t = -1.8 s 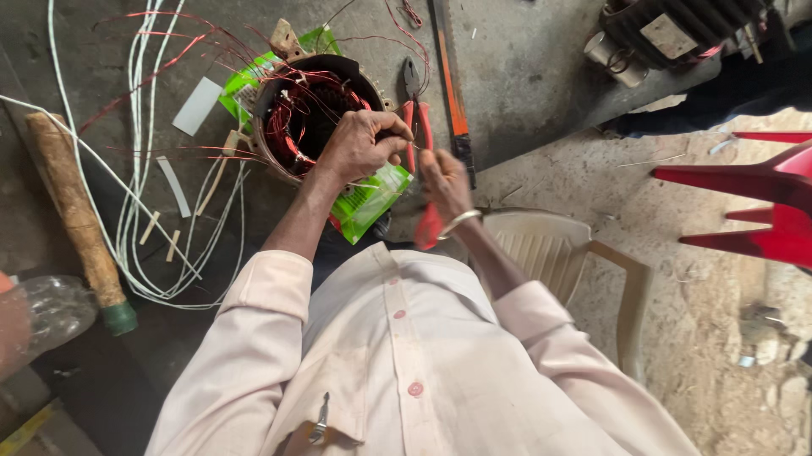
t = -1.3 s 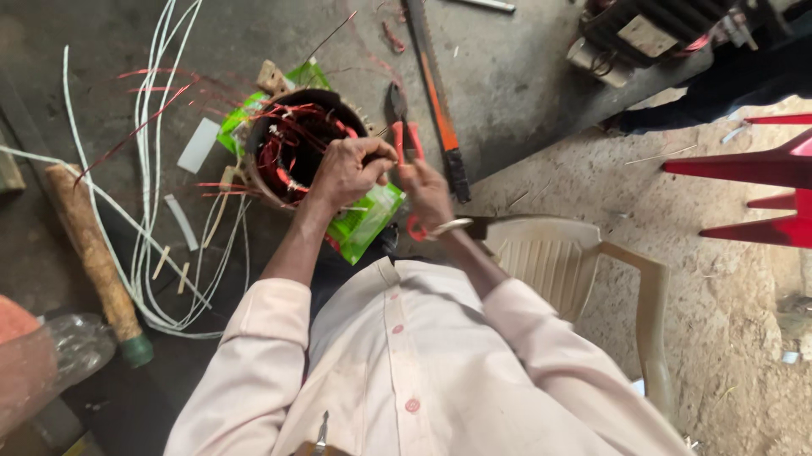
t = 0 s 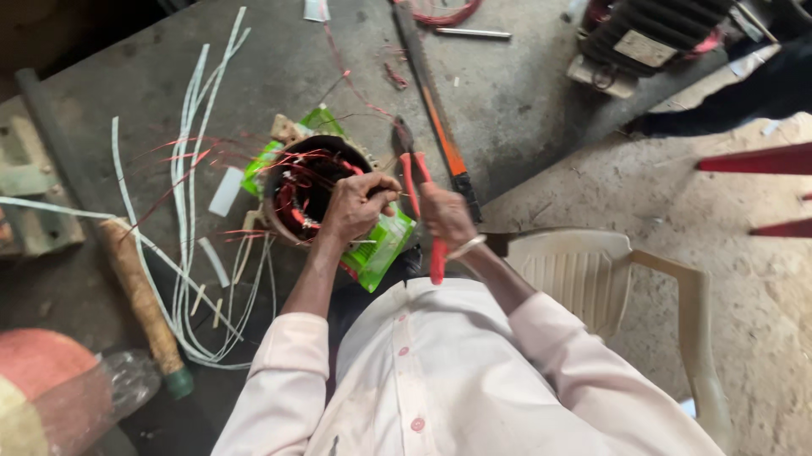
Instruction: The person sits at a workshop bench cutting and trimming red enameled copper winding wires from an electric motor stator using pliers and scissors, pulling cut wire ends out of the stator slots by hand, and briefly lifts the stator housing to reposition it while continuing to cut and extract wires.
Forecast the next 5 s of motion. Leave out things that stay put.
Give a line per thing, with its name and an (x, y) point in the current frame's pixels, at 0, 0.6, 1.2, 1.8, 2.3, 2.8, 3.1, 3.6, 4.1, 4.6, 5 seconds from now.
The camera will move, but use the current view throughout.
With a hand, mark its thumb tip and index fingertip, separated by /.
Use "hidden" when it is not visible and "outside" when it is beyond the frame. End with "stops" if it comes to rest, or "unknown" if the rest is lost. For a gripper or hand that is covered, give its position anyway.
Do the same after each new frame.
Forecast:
red-handled scissors: (438, 238) (462, 213) (466, 196) (448, 263) (404, 232) (453, 179) (481, 143) (462, 130) (409, 248) (422, 264) (443, 216)
right hand: (422, 177)/(423, 200) (408, 194)/(418, 195) (420, 214)/(407, 190) (455, 201)/(436, 216) (392, 184)/(384, 192) (397, 199)/(415, 189) (427, 207)/(441, 175) (416, 191)/(426, 172) (407, 179)/(402, 208) (414, 187)/(417, 216) (404, 197)/(397, 207)

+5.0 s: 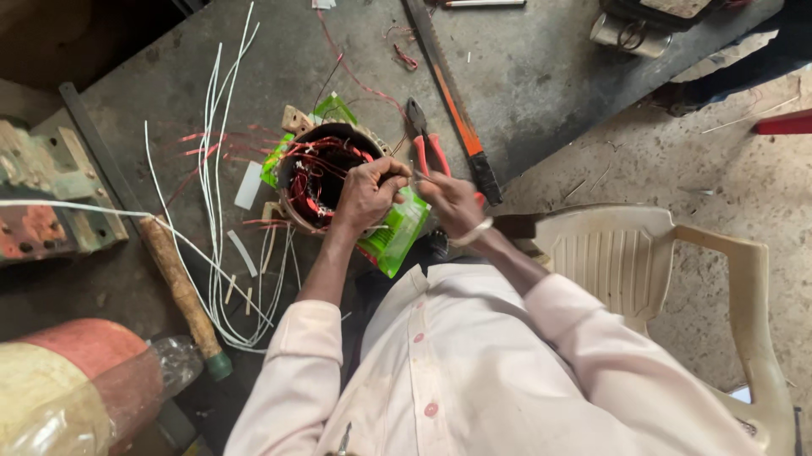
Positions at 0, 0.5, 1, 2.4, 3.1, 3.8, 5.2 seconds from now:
red-handled scissors: (462, 199) (489, 114) (443, 219) (459, 213) (449, 198) (490, 133) hidden
copper winding lead wires: (411, 179) (411, 176) (420, 170) (427, 169) (420, 173) (426, 172) hidden
left hand: (404, 177)/(408, 173) (405, 177)/(409, 173) (415, 171)/(419, 167) (419, 172)/(422, 168) (416, 174)/(420, 171) (418, 172)/(424, 169) (461, 155)/(465, 145)
right hand: (420, 181)/(415, 192) (437, 192)/(443, 163) (426, 161)/(429, 184) (438, 155)/(439, 168) (423, 175)/(425, 187) (435, 185)/(448, 162) (479, 154)/(492, 129)

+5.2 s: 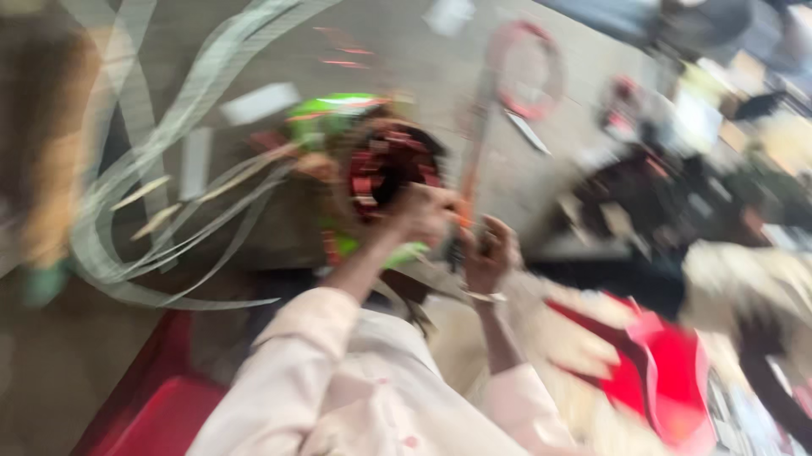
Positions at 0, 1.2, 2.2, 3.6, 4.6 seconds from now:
red-handled scissors: hidden (433, 276) (417, 283) (490, 209) (436, 265)
left hand: (456, 221)/(461, 215) (419, 217)/(423, 214) (421, 211)/(422, 207) (402, 214)/(406, 214) (415, 218)/(418, 218)
right hand: (465, 229)/(487, 218) (432, 232)/(426, 203) (438, 235)/(434, 220) (421, 236)/(441, 220) (424, 234)/(422, 217)

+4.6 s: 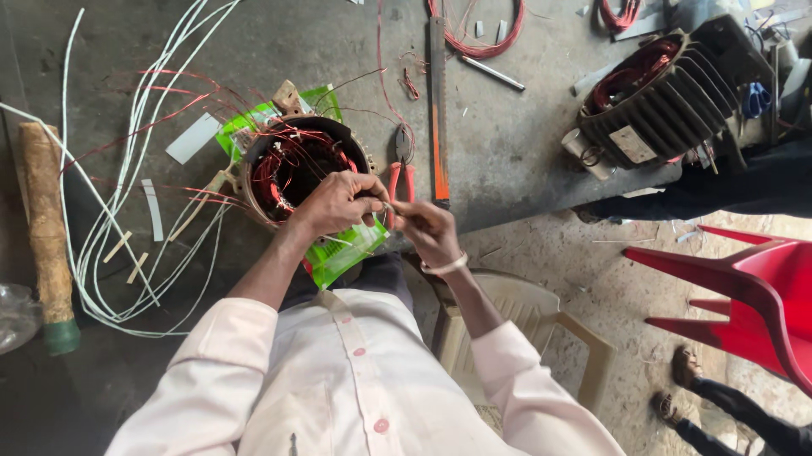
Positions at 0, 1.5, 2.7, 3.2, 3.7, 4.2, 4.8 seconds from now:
red-handled scissors: (424, 246) (465, 205) (396, 269) (410, 277) (467, 224) (446, 180) (446, 180)
right hand: (402, 217)/(398, 200) (401, 222)/(415, 199) (401, 220)/(401, 208) (413, 215)/(413, 210) (417, 211)/(422, 205) (382, 215)/(393, 180) (417, 213)/(414, 213)

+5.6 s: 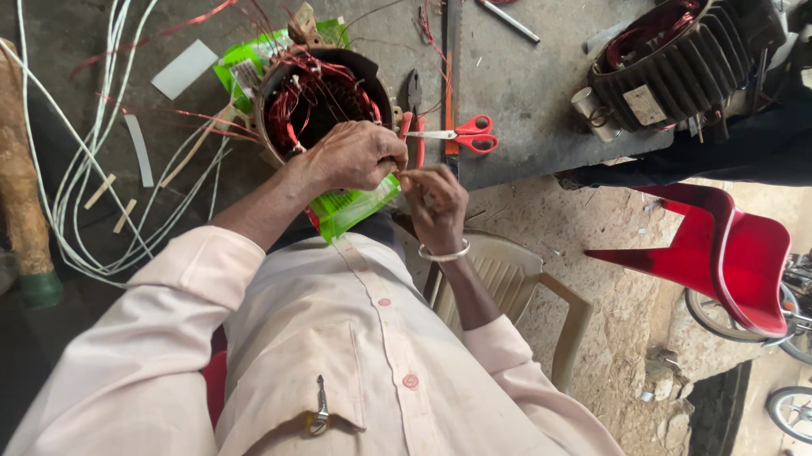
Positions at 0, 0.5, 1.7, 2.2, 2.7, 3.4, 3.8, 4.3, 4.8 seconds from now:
red-handled pliers: (412, 115) (412, 115) (412, 115) (412, 115) (412, 115) (412, 115) (412, 115) (405, 115) (438, 179)
copper winding lead wires: (400, 174) (393, 177) (379, 178) (374, 182) (381, 183) (375, 183) (372, 176) (357, 163) (361, 156)
left hand: (389, 167)/(396, 167) (386, 174)/(392, 175) (360, 181)/(368, 176) (357, 176)/(366, 172) (368, 177)/(370, 171) (363, 177)/(368, 168) (356, 171)/(364, 157) (349, 220)/(345, 220) (365, 149)/(353, 156)
right hand: (405, 183)/(406, 175) (398, 188)/(403, 182) (384, 172)/(381, 173) (374, 193)/(385, 177) (389, 189)/(392, 187) (380, 199)/(396, 181) (384, 188)/(377, 178) (380, 152)/(410, 118) (420, 216)/(420, 212)

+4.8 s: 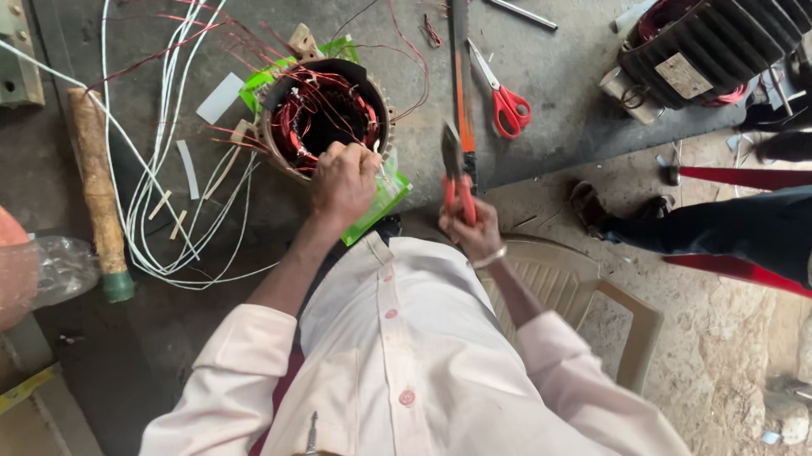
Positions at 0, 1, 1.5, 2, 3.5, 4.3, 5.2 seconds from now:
red-handled pliers: (455, 177) (420, 213) (432, 242) (415, 228) (417, 249) (418, 244) (419, 239)
copper winding lead wires: (378, 161) (374, 173) (380, 181) (373, 182) (378, 187) (381, 188) (380, 181)
left hand: (380, 154)/(371, 162) (382, 163)/(364, 168) (383, 168)/(368, 175) stops
right hand: (445, 218)/(444, 214) (425, 244)/(431, 228) (436, 277)/(432, 264) (416, 262)/(421, 242) (423, 275)/(414, 273) (424, 275)/(412, 265) (440, 266)/(424, 269)

